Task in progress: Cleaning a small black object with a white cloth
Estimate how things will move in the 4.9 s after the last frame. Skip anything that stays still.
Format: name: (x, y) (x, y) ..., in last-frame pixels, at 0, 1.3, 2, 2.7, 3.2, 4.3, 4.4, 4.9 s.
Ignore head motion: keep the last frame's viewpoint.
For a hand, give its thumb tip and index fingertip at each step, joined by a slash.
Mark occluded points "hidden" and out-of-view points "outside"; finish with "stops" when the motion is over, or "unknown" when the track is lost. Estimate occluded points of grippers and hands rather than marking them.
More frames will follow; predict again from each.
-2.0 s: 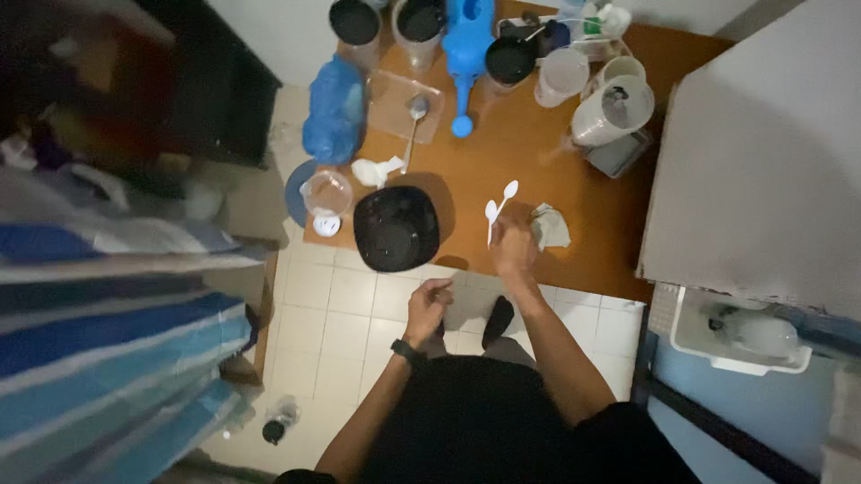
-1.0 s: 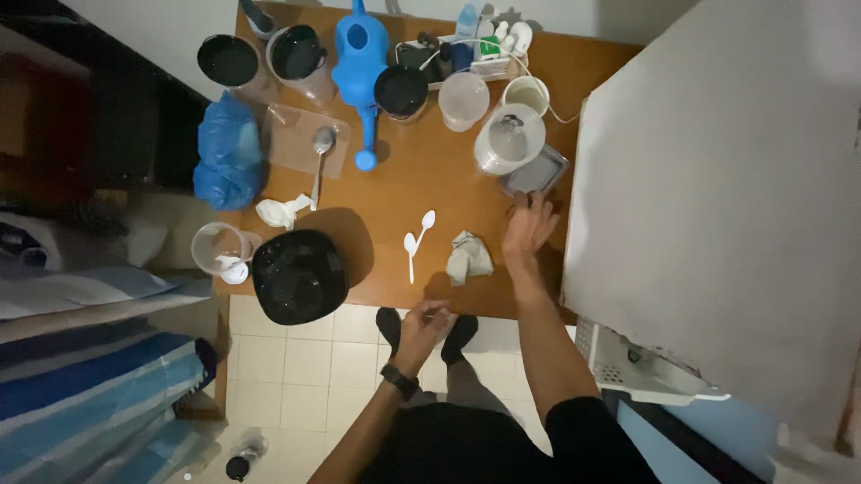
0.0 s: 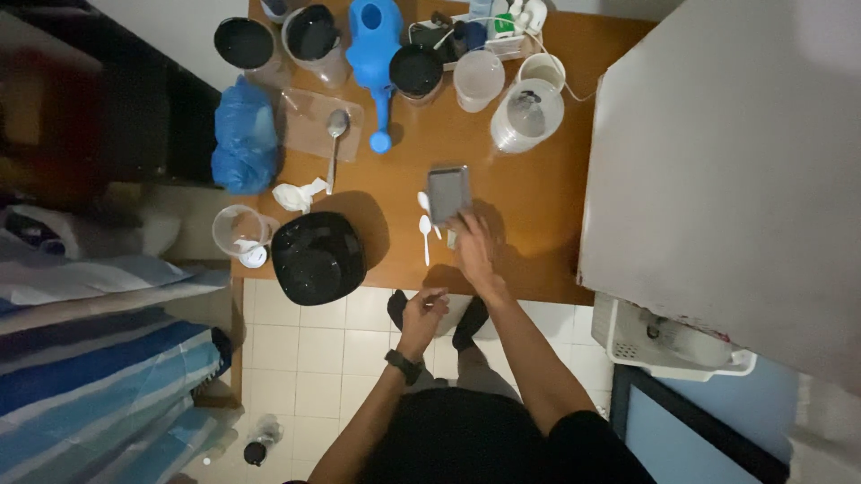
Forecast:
stack of clear plastic cups: (526, 117) (526, 120) (528, 226) (528, 216) stops
small round black lid: hidden hidden hidden hidden (322, 269) (347, 288) (373, 291) (400, 295)
left hand: (445, 301)/(446, 290) (488, 127)/(488, 115) (500, 220)/(497, 208) (337, 300)/(335, 288) (295, 299)/(281, 279) (307, 281)/(328, 252) (356, 268)/(378, 248) (380, 263)/(415, 261)
right hand: (456, 235)/(448, 218) (496, 161)/(556, 121) (504, 245)/(551, 224) (379, 279)/(385, 263) (330, 279)/(327, 253) (370, 266)/(372, 261) (389, 271)/(396, 264) (459, 266)/(459, 247)

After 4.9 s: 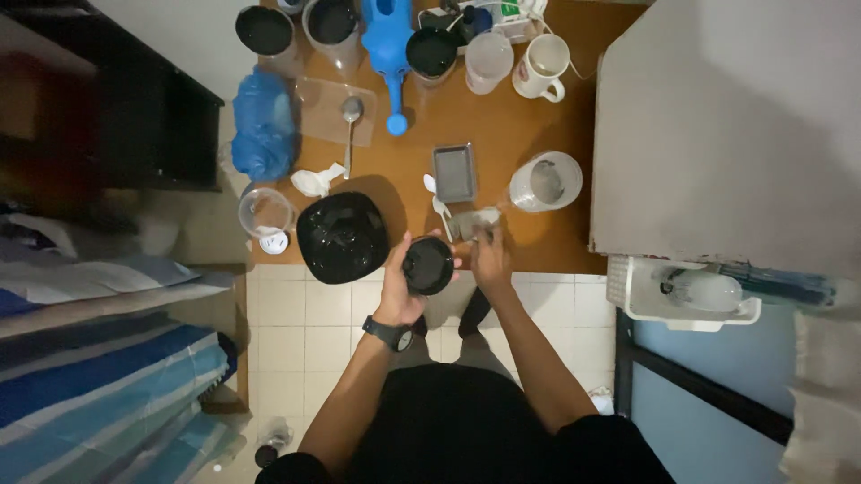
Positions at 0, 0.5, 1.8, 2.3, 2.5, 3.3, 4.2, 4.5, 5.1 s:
off-white wiping cloth: (475, 223) (450, 277) (730, 441) (701, 423) (686, 437) (720, 425) (661, 393) (699, 382) (664, 411)
small round black lid: (428, 265) (451, 263) (729, 423) (680, 417) (664, 400) (673, 429) (642, 361) (654, 401) (620, 350)
left hand: (408, 234)/(440, 233) (441, 231)/(463, 232) (766, 395)/(756, 407) (722, 381)/(715, 387) (680, 364)/(689, 372) (656, 382)/(655, 383) (620, 340)/(618, 345) (638, 358)/(630, 368) (594, 322)/(604, 336)
right hand: (475, 242)/(473, 225) (463, 289)/(464, 274) (721, 450)/(716, 453) (704, 432)/(708, 433) (672, 458)/(682, 434) (733, 451)/(724, 431) (649, 420)/(649, 414) (714, 390)/(707, 380) (640, 427)/(633, 423)

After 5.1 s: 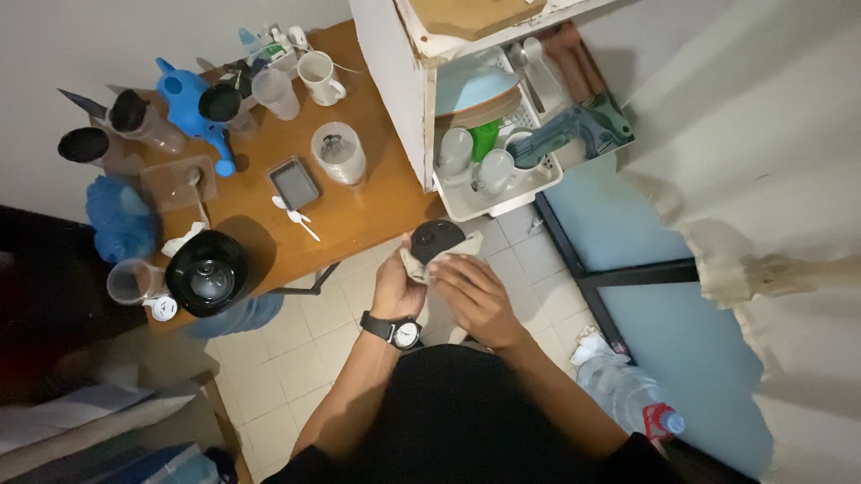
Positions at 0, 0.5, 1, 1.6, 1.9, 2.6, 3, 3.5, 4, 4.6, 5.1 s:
off-white wiping cloth: (441, 258) (455, 223) (408, 256) (400, 255) (388, 257) (366, 243) (397, 252) (367, 220) (371, 229) (404, 213) (395, 230)
small round black lid: (439, 245) (449, 253) (415, 259) (400, 263) (390, 264) (360, 259) (366, 241) (374, 252) (383, 263) (373, 241) (358, 236)
left hand: (407, 232)/(417, 238) (412, 234)/(420, 240) (373, 224)/(413, 225) (382, 232)/(408, 230) (372, 234)/(398, 235) (344, 221)/(374, 226) (325, 222)/(361, 215) (358, 243)/(362, 245) (370, 242)/(373, 249) (343, 232)/(354, 237) (339, 241)/(347, 242)
right hand: (436, 283)/(428, 281) (476, 235)/(478, 227) (419, 264)/(415, 266) (406, 259)/(399, 259) (384, 261)/(381, 262) (363, 244)/(354, 244) (364, 263)/(371, 243) (375, 227)/(363, 216) (384, 244)/(366, 223) (396, 244)/(405, 214) (402, 262)/(391, 231)

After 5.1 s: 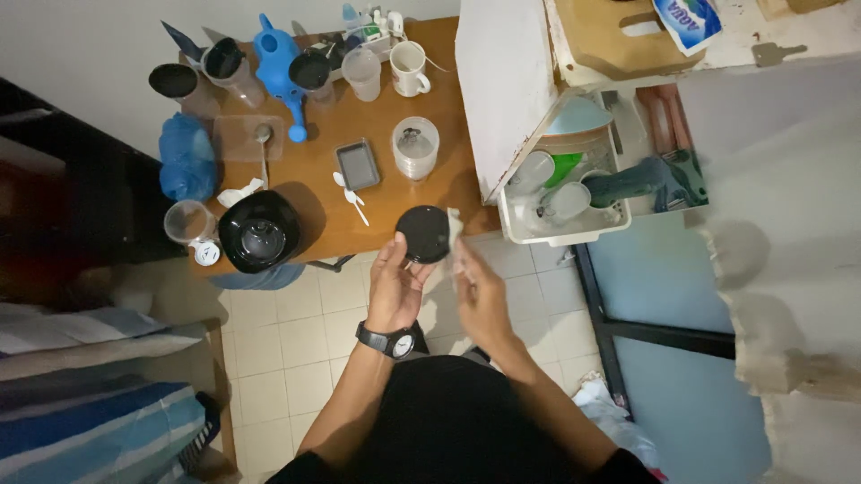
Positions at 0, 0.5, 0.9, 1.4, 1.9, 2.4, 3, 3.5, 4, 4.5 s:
off-white wiping cloth: (453, 235) (424, 251) (427, 257) (394, 213) stops
small round black lid: (422, 234) (416, 239) (395, 243) (370, 255) (477, 252) (678, 261) (666, 219) (651, 207) (632, 206) (636, 203)
left hand: (404, 235)/(410, 237) (398, 244)/(403, 256) (375, 242)/(381, 255) (352, 252)/(357, 252) (470, 245)/(473, 244) (644, 256)/(641, 257) (620, 215)/(609, 220) (612, 224)/(607, 218) (616, 236)/(606, 231) (608, 231)/(601, 227)
right hand: (459, 270)/(457, 237) (439, 271)/(427, 261) (441, 264)/(434, 256) (407, 211)/(428, 207) (475, 275)/(500, 241) (675, 279)/(709, 252) (669, 230)/(694, 203) (653, 214)/(675, 193) (631, 213)/(650, 199) (665, 250)/(662, 245)

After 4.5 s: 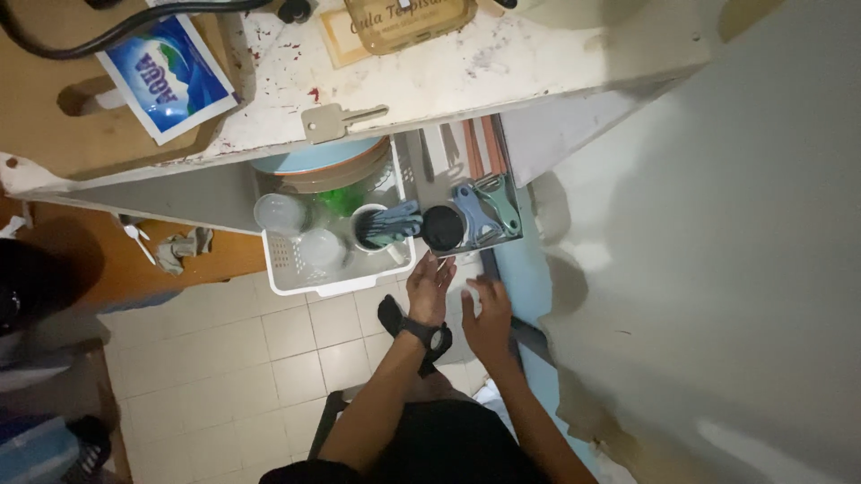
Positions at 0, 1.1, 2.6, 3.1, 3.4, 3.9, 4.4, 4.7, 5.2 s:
off-white wiping cloth: (183, 249) (183, 249) (183, 249) (183, 249) (180, 247) (217, 251) (112, 316) (164, 330) (302, 343)
small round black lid: hidden hidden outside (4, 311) (47, 304) (47, 294) (91, 298) (120, 313) (294, 360)
left hand: (434, 257)/(435, 250) (250, 356)/(255, 345) outside outside (7, 287)/(48, 265) (11, 274)/(51, 258) (64, 280)/(105, 273) (96, 287)/(138, 281) (289, 329)/(321, 325)
right hand: (467, 289)/(466, 283) (267, 368)/(259, 368) outside (19, 291)/(35, 283) (122, 258)/(124, 247) (180, 259)/(173, 253) (32, 331)/(1, 329) (96, 345)/(81, 341) (261, 374)/(257, 371)

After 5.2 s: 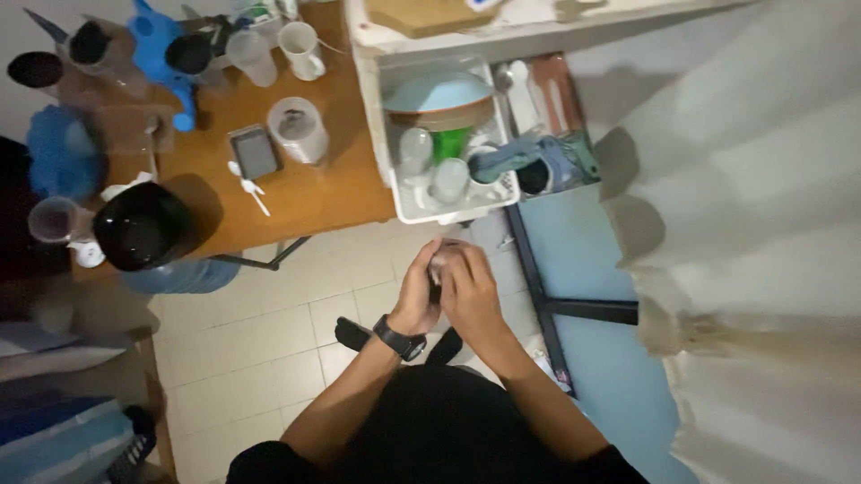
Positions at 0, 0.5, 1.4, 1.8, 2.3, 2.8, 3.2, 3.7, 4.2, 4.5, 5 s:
off-white wiping cloth: (441, 261) (463, 285) (479, 253) (487, 238) (447, 243) (441, 238) (417, 241) (441, 239) (442, 243) (397, 264) (399, 260)
small round black lid: (437, 274) (470, 267) (429, 259) (433, 248) (425, 236) (426, 249) (409, 217) (421, 245) (413, 240) (408, 233) (392, 241)
left hand: (441, 241)/(454, 248) (470, 228)/(481, 230) (422, 216)/(449, 231) (431, 248)/(425, 244) (422, 224)/(419, 231) (415, 233)/(419, 241) (388, 212)/(392, 219) (437, 242)/(437, 235) (415, 236)/(417, 211) (391, 202)/(409, 193) (354, 216)/(393, 210)
right hand: (443, 260)/(438, 259) (472, 289)/(469, 289) (448, 257)/(431, 268) (504, 225)/(498, 229) (466, 229)/(463, 210) (450, 221)/(437, 196) (432, 242)/(429, 206) (453, 215)/(445, 199) (443, 227)/(441, 208) (402, 270)/(395, 230) (394, 261)/(380, 259)

